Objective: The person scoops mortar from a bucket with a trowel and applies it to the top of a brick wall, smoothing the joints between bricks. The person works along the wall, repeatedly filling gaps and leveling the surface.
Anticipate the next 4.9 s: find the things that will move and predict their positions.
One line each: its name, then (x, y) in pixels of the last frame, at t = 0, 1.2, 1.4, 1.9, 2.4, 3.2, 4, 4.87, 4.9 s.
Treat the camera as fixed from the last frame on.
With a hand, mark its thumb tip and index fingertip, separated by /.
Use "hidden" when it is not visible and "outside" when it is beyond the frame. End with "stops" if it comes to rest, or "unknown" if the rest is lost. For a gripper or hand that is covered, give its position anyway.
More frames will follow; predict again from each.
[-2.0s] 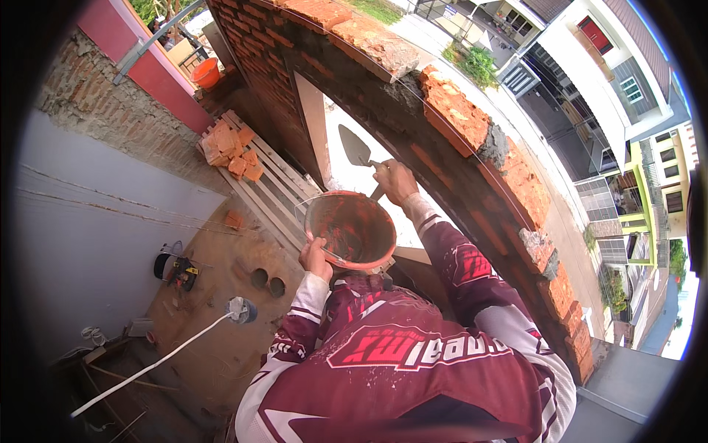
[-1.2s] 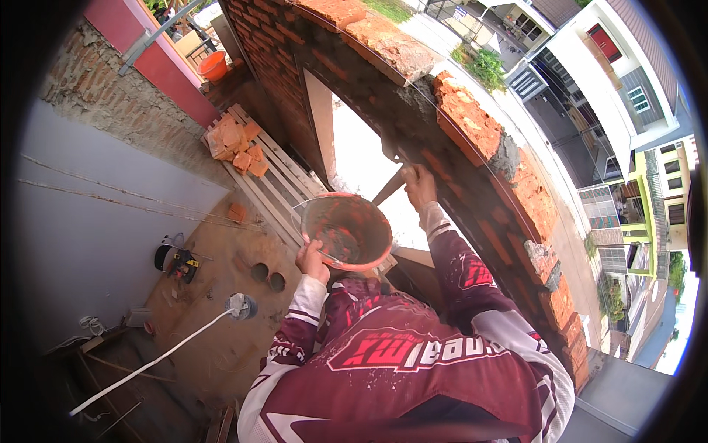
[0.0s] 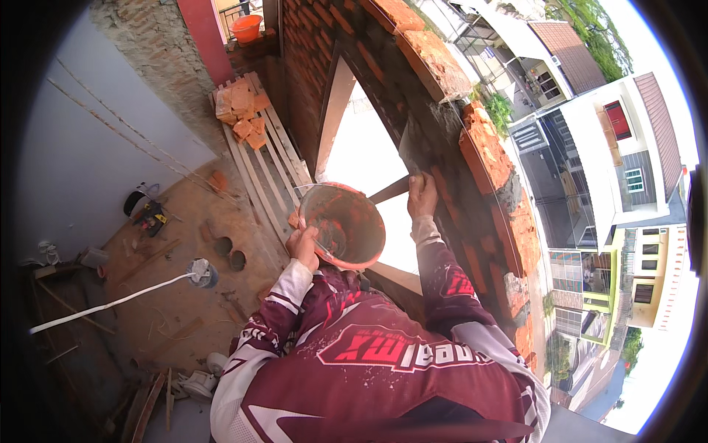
metal trowel with wooden handle: (410, 150) (471, 219) (441, 220) (429, 211) (464, 257) (432, 220) (370, 112) (393, 115) (395, 115)
mortar-stained orange bucket: (342, 226) (369, 235) (368, 235) (367, 237) (371, 240) (375, 229) (333, 216) (337, 192) (338, 192)
left hand: (314, 229)/(312, 227) (335, 232)/(333, 220) (337, 231)/(336, 227) (335, 231)/(336, 226) (341, 231)/(342, 225) (347, 219)/(345, 216) (304, 222)/(301, 220) (307, 189)/(306, 185) (309, 189)/(309, 184)
right hand: (413, 178)/(421, 173) (484, 261)/(489, 249) (453, 259)/(459, 252) (416, 234)/(428, 229) (446, 284)/(459, 275) (425, 257)/(431, 251) (377, 141)/(385, 137) (399, 147)/(407, 144) (400, 148)/(409, 144)

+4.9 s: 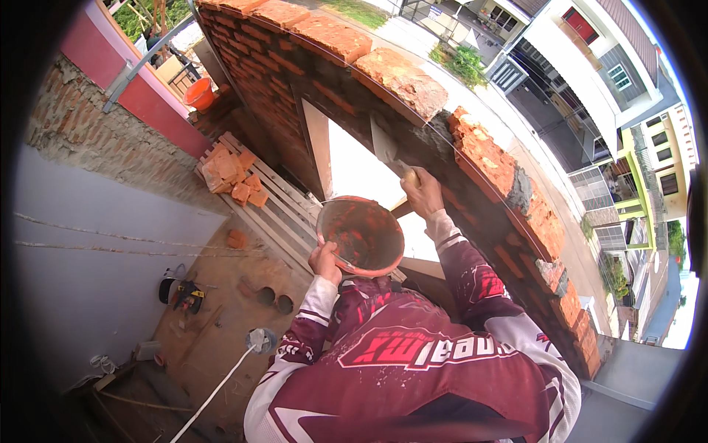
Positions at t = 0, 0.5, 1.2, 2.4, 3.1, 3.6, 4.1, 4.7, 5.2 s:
metal trowel with wooden handle: (385, 146) (403, 169) (353, 255) (425, 241) (423, 261) (436, 279) (460, 340) (461, 322) (452, 325)
mortar-stained orange bucket: (360, 236) (367, 233) (345, 240) (367, 246) (277, 253) (214, 317) (233, 329) stops
left hand: (332, 243)/(330, 239) (338, 242)/(335, 236) (316, 254)/(314, 251) (348, 260)/(344, 256) (263, 294)/(263, 291) (257, 298)/(265, 302) (343, 318)/(336, 323) (357, 278)/(347, 277) (407, 255)/(399, 252)
right hand: (403, 179)/(409, 169) (427, 208)/(432, 190) (407, 271)/(398, 255) (454, 274)/(457, 259) (449, 279)/(451, 265) (456, 296)/(460, 286) (461, 354)/(468, 353) (450, 340)/(454, 342) (441, 340)/(447, 342)

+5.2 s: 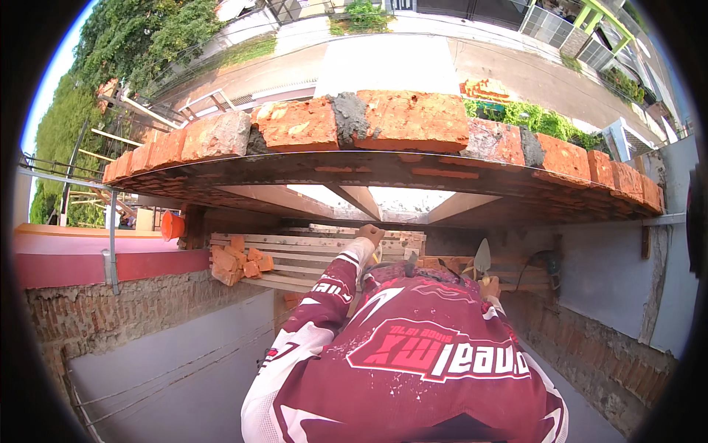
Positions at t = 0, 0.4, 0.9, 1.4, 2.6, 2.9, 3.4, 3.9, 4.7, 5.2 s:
metal trowel with wooden handle: (482, 259) (473, 247) (458, 244) (458, 247) (453, 248) (389, 220) (267, 205) (233, 180) (219, 179) (226, 172)
left hand: (384, 232)/(377, 234) (358, 264)/(351, 262) (370, 288)/(358, 286) (368, 297)/(364, 292) (388, 288)/(402, 289) (400, 291)/(414, 291) (361, 298)/(375, 295) (343, 300)/(356, 298) stops
right hand: (479, 281)/(489, 278) (473, 268)/(483, 264) (463, 266)/(472, 259) (462, 269)/(470, 261) (459, 265)/(470, 256) (415, 238)/(414, 222) (298, 213)/(299, 198) (254, 180)/(257, 168) (244, 182)/(247, 164) (256, 181)/(256, 161)

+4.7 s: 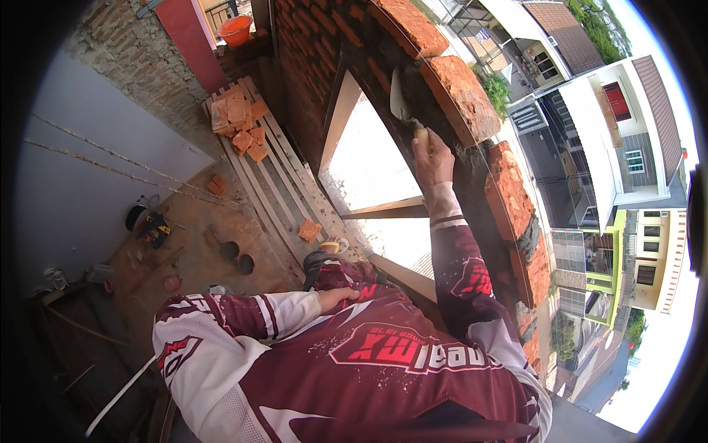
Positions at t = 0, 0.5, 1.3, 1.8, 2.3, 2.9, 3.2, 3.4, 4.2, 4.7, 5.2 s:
metal trowel with wooden handle: (399, 102) (415, 110) (361, 182) (404, 151) (412, 134) (435, 145) (417, 141) (393, 108) (397, 83) (404, 86) (417, 107)
right hand: (417, 139)/(427, 128) (426, 154)/(439, 141) (420, 213)/(415, 194) (429, 194)/(431, 191) (402, 184)/(416, 158) (413, 187)/(430, 170) (395, 192)/(415, 171) (384, 160)/(399, 138) (389, 120)/(402, 105) (392, 124)/(405, 110) (395, 149)/(410, 133)

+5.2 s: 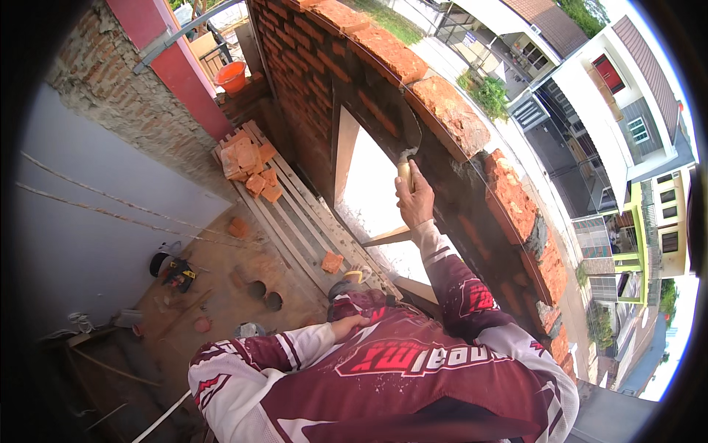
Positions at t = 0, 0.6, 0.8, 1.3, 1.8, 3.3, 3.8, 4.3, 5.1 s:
metal trowel with wooden handle: (410, 133) (362, 86) (369, 88) (387, 98) (407, 141) (430, 326) (433, 341) stops
left hand: (367, 317)/(375, 323) (362, 325)/(370, 328) (359, 322)/(369, 329) (361, 322)/(370, 327) (361, 324)/(370, 329) (396, 338)/(394, 346) (400, 341)/(397, 348) (401, 344)/(399, 351) (405, 343)/(405, 349)
right hand: (397, 177)/(409, 158) (359, 122)/(372, 106) (363, 127)/(376, 112) (382, 136)/(391, 125) (400, 188)/(408, 174) (420, 342)/(426, 342) (419, 353)/(426, 353) (422, 352)/(429, 352) (426, 351)/(433, 352)

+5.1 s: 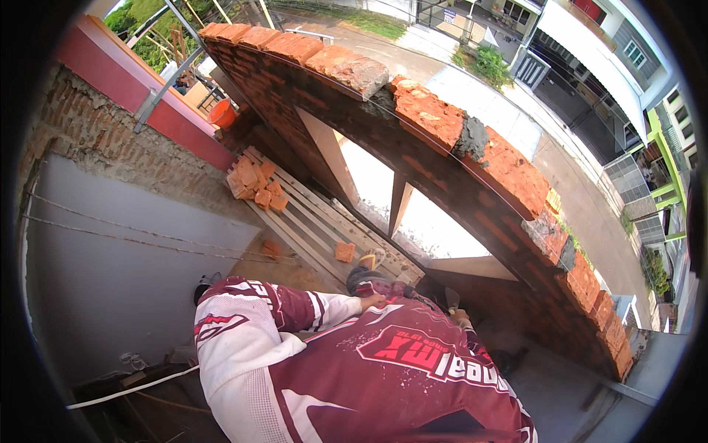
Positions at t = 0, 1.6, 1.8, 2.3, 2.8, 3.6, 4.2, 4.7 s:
metal trowel with wooden handle: (452, 299) (430, 184) (441, 181) (462, 192) (459, 207) (439, 170) (400, 161) (412, 148)
left hand: (390, 293)/(395, 302) (376, 301)/(381, 308) (375, 301)/(379, 308) (372, 304)/(376, 310) (373, 303)/(378, 309) (373, 300)/(378, 306) (377, 295)/(383, 300) (374, 294)/(379, 299)
right hand: (443, 314)/(454, 315) (431, 229)/(442, 209) (438, 226)/(450, 208) (456, 235)/(466, 218) (455, 259)/(467, 238) (436, 215)/(448, 197) (410, 194)/(419, 173) (414, 191)/(426, 174)

